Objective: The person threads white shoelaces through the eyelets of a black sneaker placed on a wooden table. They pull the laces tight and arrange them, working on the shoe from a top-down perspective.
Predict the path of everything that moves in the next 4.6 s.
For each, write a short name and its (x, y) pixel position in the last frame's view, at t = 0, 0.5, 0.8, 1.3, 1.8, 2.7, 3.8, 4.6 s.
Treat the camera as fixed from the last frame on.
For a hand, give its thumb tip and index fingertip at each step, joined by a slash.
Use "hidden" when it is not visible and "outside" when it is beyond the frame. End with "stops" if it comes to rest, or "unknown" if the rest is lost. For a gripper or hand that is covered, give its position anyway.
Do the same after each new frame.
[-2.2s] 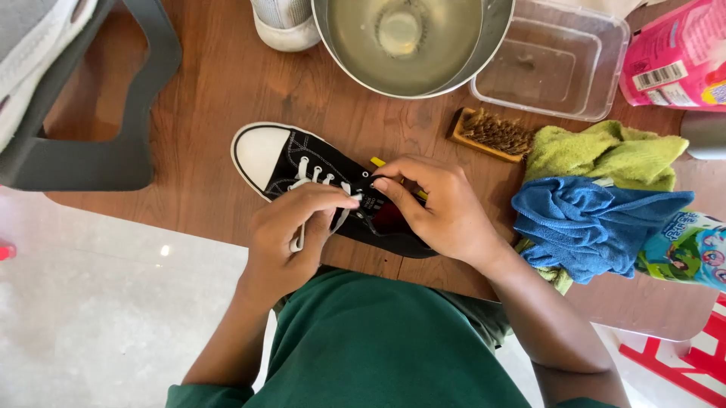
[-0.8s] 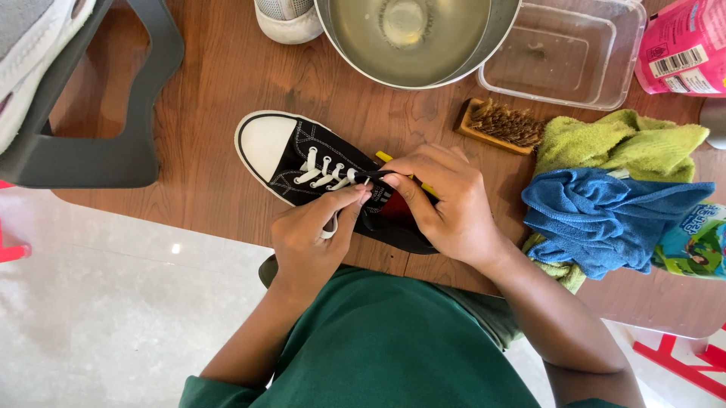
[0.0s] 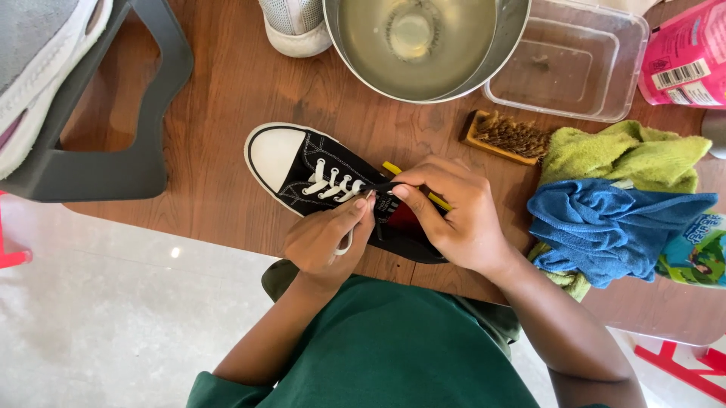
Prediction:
black canvas sneaker: (345, 193) (347, 192) (349, 192) (352, 191) (353, 191) (360, 197) (368, 199) (366, 202)
white shoelace: (343, 190) (345, 191) (346, 190) (347, 189) (352, 193) (353, 189) (384, 195) (386, 198)
left hand: (359, 198)/(364, 202) (362, 199)/(369, 204) (367, 194)/(376, 197) (370, 199)/(376, 201) (379, 198)/(358, 178) (373, 210)/(365, 188) (370, 216)/(366, 198) (379, 227)/(375, 213)
right hand: (401, 183)/(386, 185) (402, 182)/(387, 184) (399, 188)/(386, 187) (408, 183)/(392, 197) (390, 189)/(376, 183) (387, 200)/(382, 198) (628, 128)/(614, 120) (505, 132)/(496, 136)

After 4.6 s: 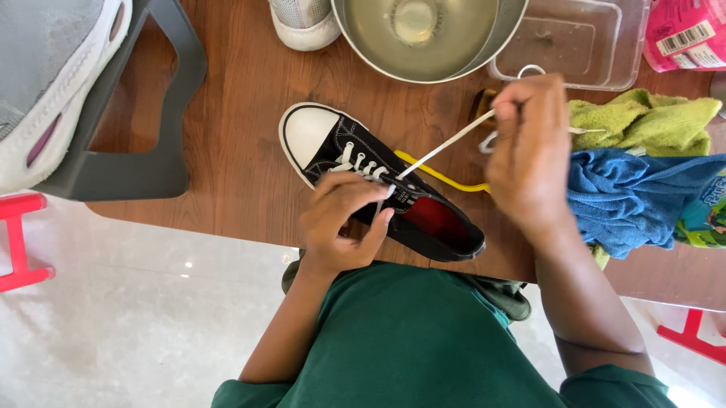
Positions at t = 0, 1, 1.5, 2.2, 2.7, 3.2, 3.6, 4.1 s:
white shoelace: (397, 177) (392, 175) (418, 172) (423, 178) (397, 185) (399, 186) (402, 189) (379, 181)
left hand: (392, 206)/(388, 191) (350, 172)/(357, 171) (427, 240)/(409, 218) (430, 234)/(411, 210) (400, 271)/(401, 206) (424, 247)/(421, 244) (410, 236)/(420, 224) (374, 222)/(382, 217)
right hand: (509, 101)/(500, 108) (491, 118)/(492, 135) (465, 213)/(443, 201) (592, 76)/(593, 86) (476, 276)/(487, 268) (435, 278)/(471, 264) (508, 222)/(469, 208) (443, 204)/(428, 200)

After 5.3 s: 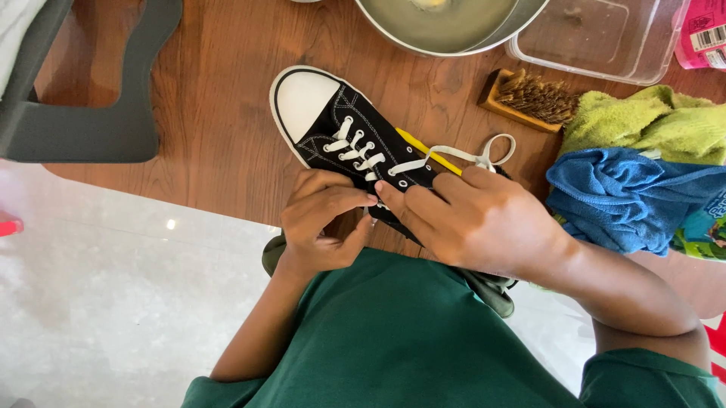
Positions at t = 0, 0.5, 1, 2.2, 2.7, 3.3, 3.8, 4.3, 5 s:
black canvas sneaker: (369, 159) (369, 162) (372, 165) (378, 166) (378, 166) (378, 166) (378, 166) (378, 166) (373, 173)
white shoelace: (371, 165) (369, 168) (373, 174) (379, 178) stops
left hand: (370, 208)/(371, 204) (370, 198)/(370, 200) (354, 214)/(362, 209) (376, 277)/(326, 262) (354, 268)/(331, 276) (381, 232)/(364, 240) (386, 231)/(359, 222) (374, 254)/(354, 264) (347, 266)/(336, 266)
right hand: (400, 202)/(377, 186) (408, 193)/(382, 186) (440, 166)/(410, 172) (446, 218)/(462, 183) (461, 237)/(456, 243) (459, 201)/(469, 171) (445, 183)/(448, 177) (444, 225)/(419, 222) (433, 188)/(400, 176)

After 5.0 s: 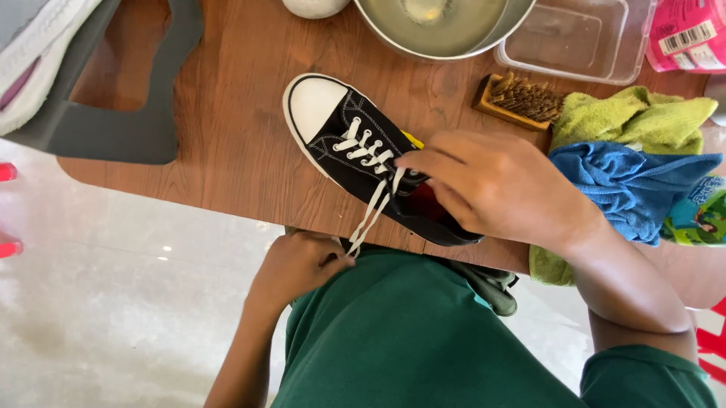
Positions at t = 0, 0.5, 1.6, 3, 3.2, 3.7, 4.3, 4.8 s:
black canvas sneaker: (379, 162) (384, 164) (400, 179) (397, 162) (394, 162) (405, 148) (396, 134) (398, 131)
white shoelace: (381, 179) (384, 170) (396, 205) (407, 199) (409, 202) (417, 174) (410, 163) (411, 161)
left hand: (352, 263)/(341, 264) (382, 201)/(373, 205) (434, 293)/(447, 295) (434, 181)/(435, 150) (420, 194)/(426, 160) (432, 133)/(414, 154) (429, 127)/(409, 144) (430, 130)/(410, 143)
right hand: (435, 173)/(405, 162) (443, 180)/(424, 163) (433, 307)/(415, 261) (519, 213)/(504, 216) (514, 181)/(490, 192) (433, 181)/(449, 223) (432, 171)/(451, 219) (442, 164)/(453, 213)

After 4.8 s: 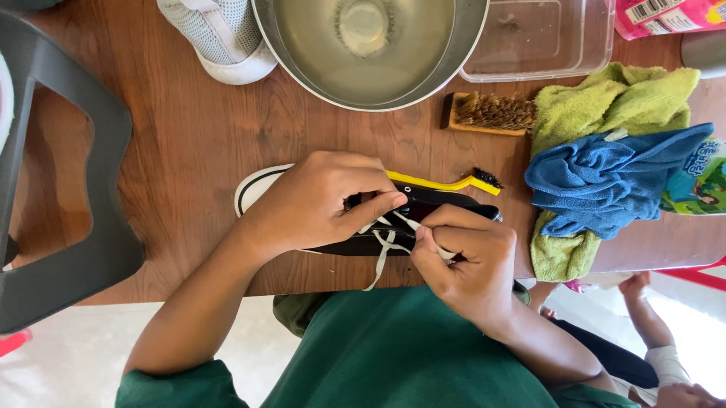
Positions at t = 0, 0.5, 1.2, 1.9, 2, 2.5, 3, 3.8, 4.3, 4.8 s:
white shoelace: (387, 230) (387, 230) (387, 229) (387, 217) (386, 217) (399, 199) (398, 186) (387, 207) stops
left hand: (398, 197)/(381, 214) (400, 197)/(382, 214) (395, 200)/(401, 209) (331, 129)/(350, 138) (340, 134)/(357, 144) (401, 178)/(392, 146) (400, 183)/(381, 185) (391, 178)/(374, 185) (368, 137)/(358, 156) (343, 159)/(335, 189)
right hand: (420, 223)/(444, 272) (421, 225)/(435, 271) (413, 217)/(423, 256) (454, 233)/(438, 228) (431, 209)/(422, 187) (529, 120)/(517, 124) (469, 159)/(474, 148) (393, 211)/(412, 202) (400, 242)/(418, 245) (453, 253)/(456, 247)

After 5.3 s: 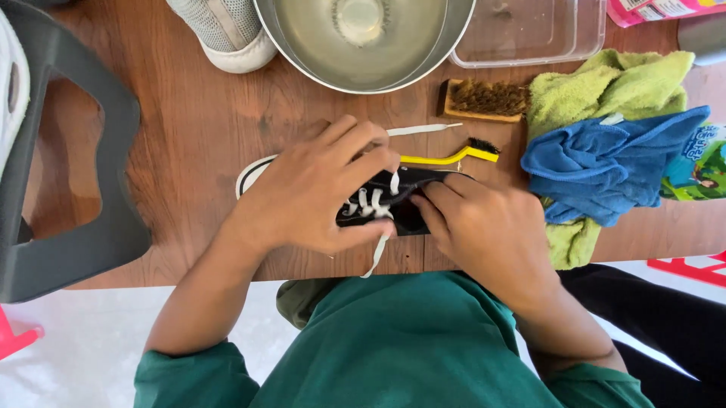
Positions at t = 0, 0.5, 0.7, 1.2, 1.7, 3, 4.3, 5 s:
black canvas sneaker: (363, 198) (364, 199) (365, 202) (363, 202) (372, 210) stops
white shoelace: (378, 204) (378, 204) (378, 204) (378, 204) (378, 204) (380, 242) (411, 223) (412, 203)
left hand: (390, 228)/(386, 170) (382, 246)/(394, 156) (380, 249)/(394, 156) (374, 250)/(395, 161) (379, 259)/(405, 173) (385, 297)/(391, 292) (447, 254)/(454, 254) (467, 231)/(450, 243)
right hand: (415, 200)/(439, 211) (400, 202)/(417, 206) (410, 204)/(414, 208) (400, 214)/(407, 212) (389, 212)/(395, 220) (417, 306)/(420, 262) (472, 242)/(474, 243) (465, 273)/(445, 271)

